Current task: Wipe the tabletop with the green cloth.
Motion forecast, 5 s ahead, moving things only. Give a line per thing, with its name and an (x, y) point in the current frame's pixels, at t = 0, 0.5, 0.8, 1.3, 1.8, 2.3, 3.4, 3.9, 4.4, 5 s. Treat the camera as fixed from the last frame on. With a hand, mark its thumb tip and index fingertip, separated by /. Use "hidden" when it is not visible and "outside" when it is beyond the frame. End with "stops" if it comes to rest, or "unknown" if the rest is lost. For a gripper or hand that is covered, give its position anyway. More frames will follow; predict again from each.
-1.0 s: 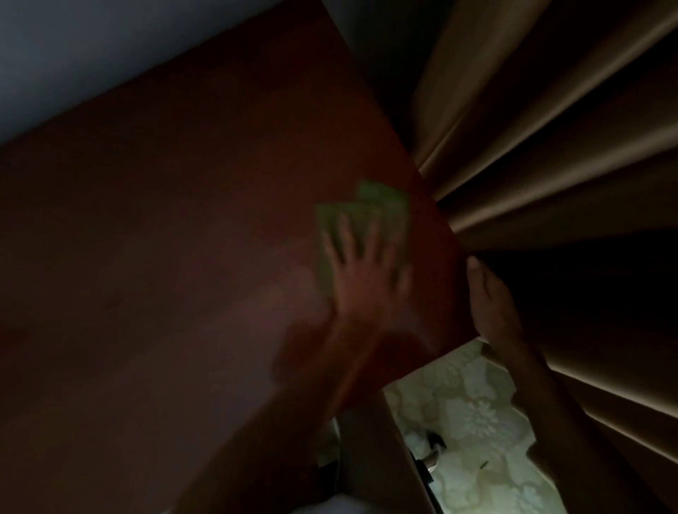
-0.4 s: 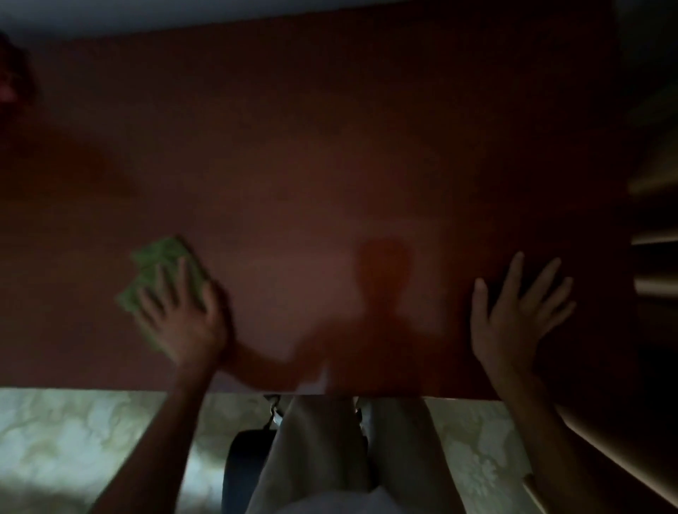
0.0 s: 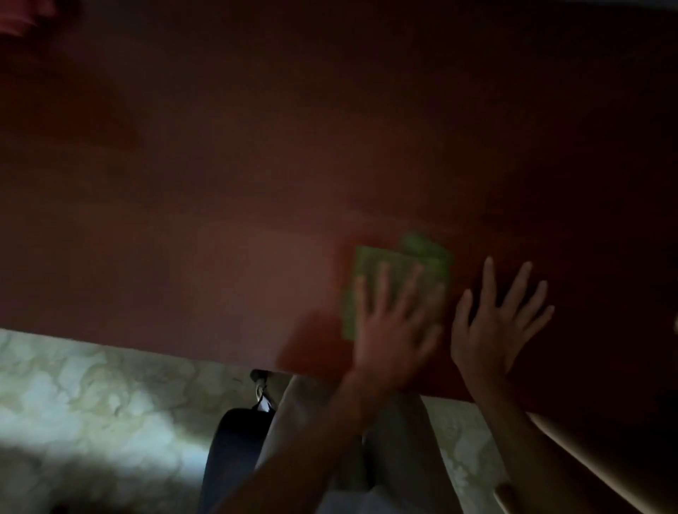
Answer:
green cloth: (394, 284) (103, 291) (192, 252) (184, 245) (92, 261) (43, 240) outside (76, 186) (18, 130) outside
left hand: (431, 325)/(435, 284) (151, 306)/(134, 278) (247, 269)/(230, 233) (225, 272)/(222, 233) (142, 273)/(124, 237) (91, 259)/(82, 224) outside (94, 223)/(99, 182) (60, 163)/(55, 124) outside
right hand: (472, 293)/(493, 263) (478, 295)/(495, 263) (474, 293)/(494, 262) (437, 292)/(458, 260) (228, 266)/(235, 233) (238, 265)/(243, 230) (128, 229)/(141, 195) (113, 197)/(127, 168) (110, 200)/(125, 172) (103, 200)/(128, 179)

